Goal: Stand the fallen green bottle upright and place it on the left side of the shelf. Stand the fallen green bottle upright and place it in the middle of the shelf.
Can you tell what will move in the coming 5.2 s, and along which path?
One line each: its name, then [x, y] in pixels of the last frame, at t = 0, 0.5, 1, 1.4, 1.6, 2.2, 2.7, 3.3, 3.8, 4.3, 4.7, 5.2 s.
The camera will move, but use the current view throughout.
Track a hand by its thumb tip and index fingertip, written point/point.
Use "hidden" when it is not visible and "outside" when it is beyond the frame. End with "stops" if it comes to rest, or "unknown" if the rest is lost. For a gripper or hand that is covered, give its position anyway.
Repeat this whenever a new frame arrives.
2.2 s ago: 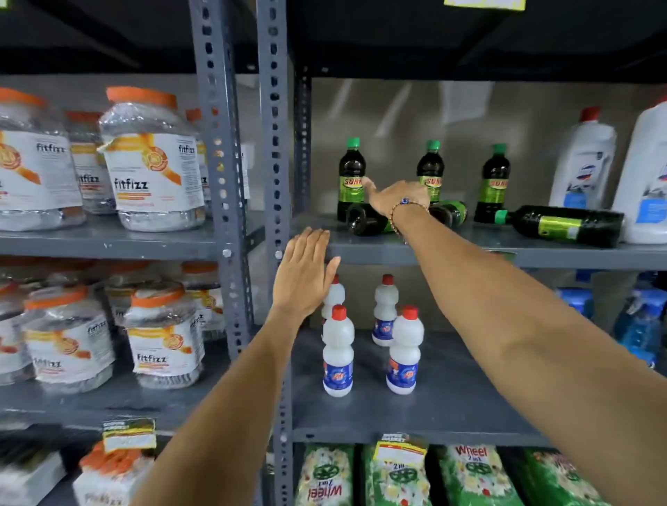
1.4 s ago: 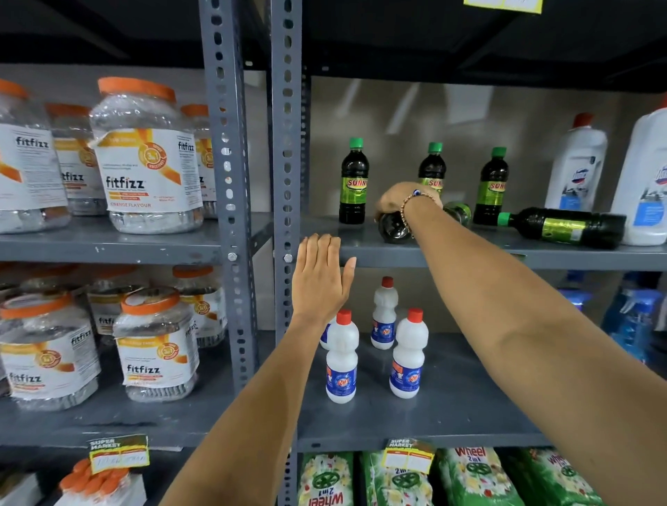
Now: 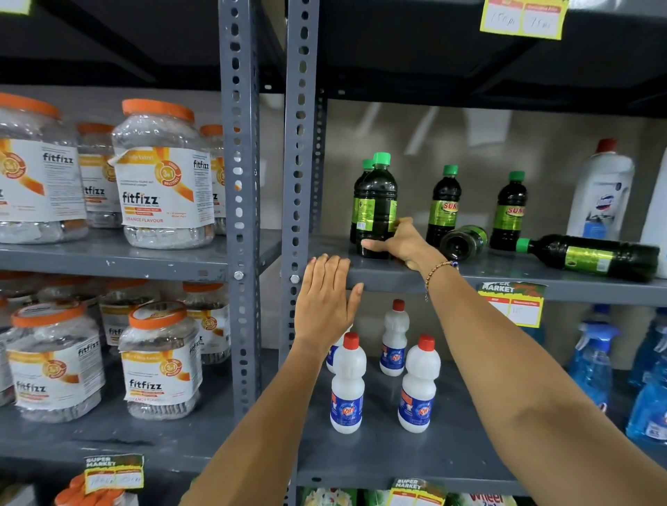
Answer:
dark green Sunny bottle: [464, 242] [464, 242] [464, 242] [464, 242] [464, 242] [464, 242] [464, 242] [464, 242] [464, 242] [464, 242] [473, 247] [485, 253]
left hand: [357, 277]/[338, 263] [356, 279]/[337, 264] [356, 279]/[338, 263] [358, 279]/[338, 265] [357, 280]/[337, 265] [358, 279]/[339, 266] [368, 239]/[346, 233] [369, 249]/[356, 252] [372, 252]/[355, 255] [382, 229]/[381, 233] [456, 272]/[439, 264] [446, 282]/[426, 272]
right hand: [360, 245]/[388, 227] [364, 251]/[374, 232] [359, 249]/[387, 226] [359, 251]/[382, 230] [348, 252]/[378, 234] [361, 254]/[386, 233] [386, 246]/[388, 237] [388, 248]/[386, 237] [393, 252]/[388, 239] [448, 222]/[451, 225] [444, 239]/[462, 233] [469, 247]/[492, 230]

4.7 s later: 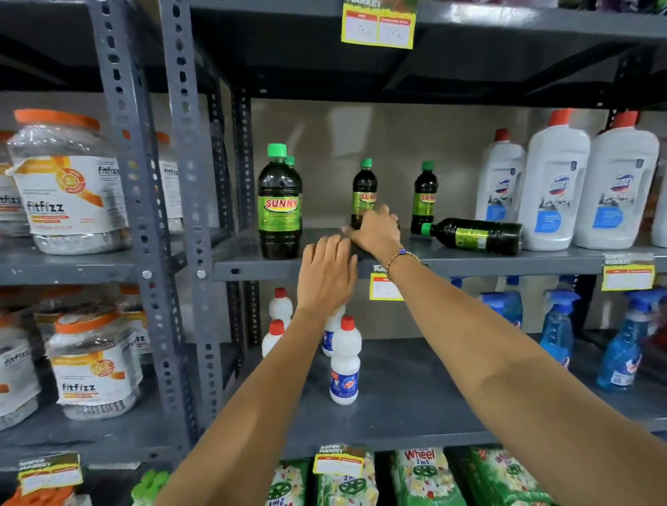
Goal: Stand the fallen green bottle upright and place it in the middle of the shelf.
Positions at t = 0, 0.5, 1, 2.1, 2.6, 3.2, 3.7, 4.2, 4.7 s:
dark green Sunny bottle: [389, 233] [397, 239] [385, 205] [372, 203] stops
left hand: [349, 258]/[340, 252] [346, 268]/[333, 260] [345, 268]/[332, 258] [345, 272]/[331, 259] [345, 271]/[332, 259] [345, 272]/[333, 259] [345, 272]/[332, 259] [373, 229]/[352, 217] [376, 237]/[366, 227]
right hand: [347, 229]/[368, 222] [372, 235]/[397, 218] [377, 214]/[400, 211] [362, 243]/[383, 224] [362, 243]/[378, 228] [363, 242]/[373, 230] [362, 240]/[384, 224] [389, 234]/[394, 223] [390, 237]/[389, 227]

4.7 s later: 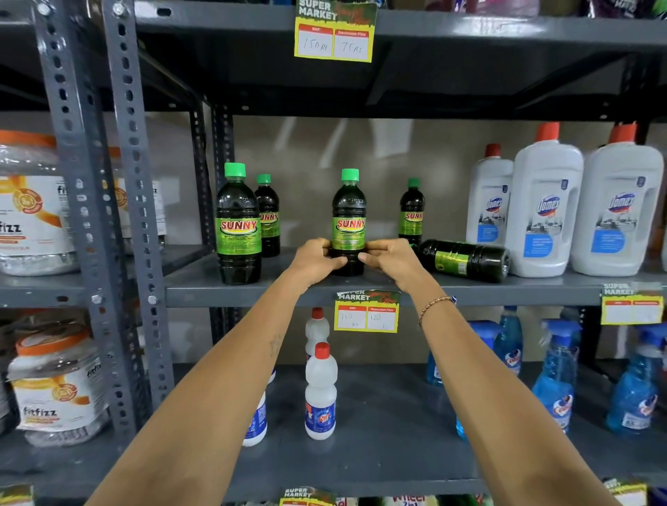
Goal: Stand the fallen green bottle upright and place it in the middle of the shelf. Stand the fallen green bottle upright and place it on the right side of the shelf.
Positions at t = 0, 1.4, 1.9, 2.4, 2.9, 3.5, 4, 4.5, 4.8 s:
dark green Sunny bottle: [456, 260] [456, 260] [466, 260] [467, 223] [449, 224] [445, 224] stops
left hand: [345, 260]/[337, 248] [408, 267]/[408, 284] [418, 290]/[406, 285] stops
right hand: [361, 260]/[362, 249] [436, 248]/[430, 243] [452, 268]/[470, 250] [438, 235]/[459, 228] [431, 259]/[445, 241] [427, 261]/[444, 240] [422, 263]/[447, 242] [423, 268]/[437, 247] [424, 270]/[433, 250]

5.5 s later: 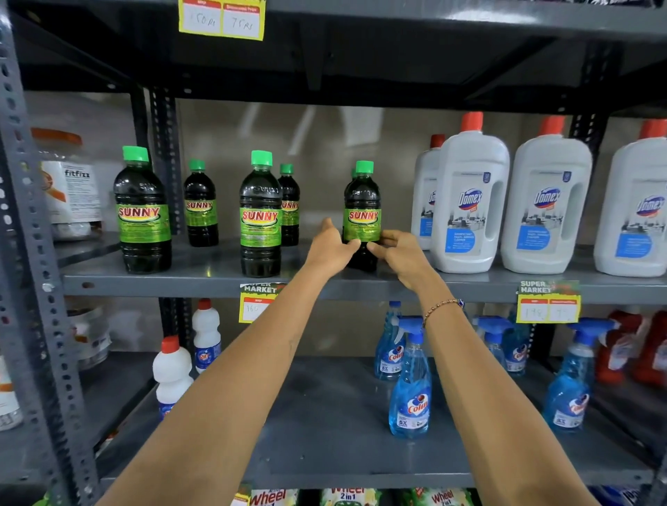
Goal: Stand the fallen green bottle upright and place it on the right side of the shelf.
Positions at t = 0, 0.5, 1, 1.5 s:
left hand: [359, 241]/[333, 224] [363, 246]/[351, 235] [367, 251]/[350, 234] [355, 244]/[335, 236]
right hand: [370, 250]/[374, 237] [372, 251]/[375, 236] [376, 256]/[379, 241] [388, 247]/[391, 238]

